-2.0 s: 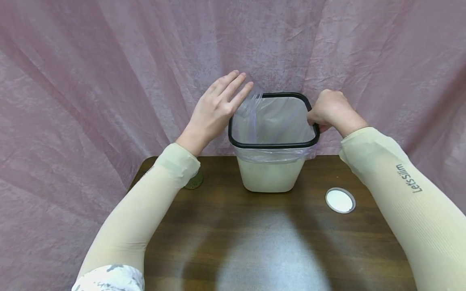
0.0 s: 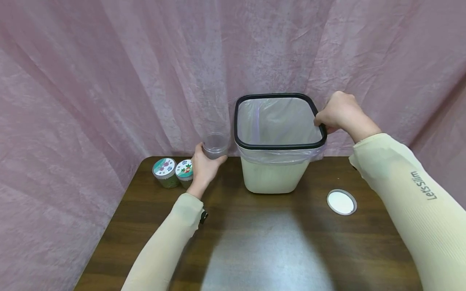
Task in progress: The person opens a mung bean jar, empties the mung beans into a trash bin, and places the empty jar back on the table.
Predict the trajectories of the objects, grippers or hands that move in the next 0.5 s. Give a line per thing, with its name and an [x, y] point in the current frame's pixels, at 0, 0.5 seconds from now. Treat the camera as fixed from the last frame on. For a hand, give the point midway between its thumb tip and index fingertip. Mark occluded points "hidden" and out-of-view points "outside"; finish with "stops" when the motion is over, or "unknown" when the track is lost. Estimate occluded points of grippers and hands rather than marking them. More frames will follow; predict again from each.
empty clear plastic jar: [215, 145] [220, 157]
left hand: [213, 148] [219, 159]

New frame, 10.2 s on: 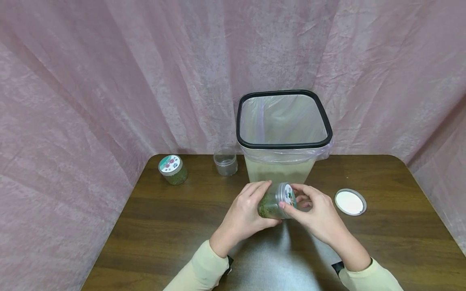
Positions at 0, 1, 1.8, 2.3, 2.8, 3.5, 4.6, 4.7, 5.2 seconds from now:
clear plastic mung bean jar: [275, 200] [275, 200] [275, 201] [275, 200] [275, 199] [275, 200] [262, 198] [257, 196] [245, 191]
jar lid with teal and white cartoon label: [288, 199] [288, 199] [288, 200] [288, 200] [289, 199] [290, 197] [299, 195] [302, 195] [312, 197]
left hand: [273, 200] [272, 200] [272, 201] [272, 200] [272, 199] [273, 200] [259, 198] [255, 196] [245, 190]
right hand: [283, 194] [283, 194] [283, 194] [284, 195] [283, 194] [283, 190] [292, 190] [295, 190] [305, 195]

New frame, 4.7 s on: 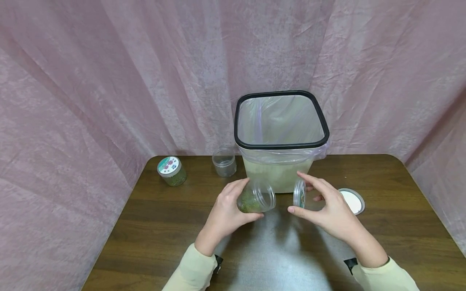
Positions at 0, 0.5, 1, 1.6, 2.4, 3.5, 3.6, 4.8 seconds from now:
clear plastic mung bean jar: [256, 196] [244, 192] [244, 193] [243, 193] [239, 192] [194, 157] [189, 149] [200, 111]
jar lid with teal and white cartoon label: [299, 195] [310, 197] [311, 200] [314, 205] [316, 209] stops
left hand: [254, 197] [243, 191] [243, 193] [242, 192] [238, 191] [196, 157] [192, 148] [203, 112]
right hand: [292, 190] [303, 195] [307, 197] [311, 205] [315, 217] [337, 160] [342, 142] [318, 119]

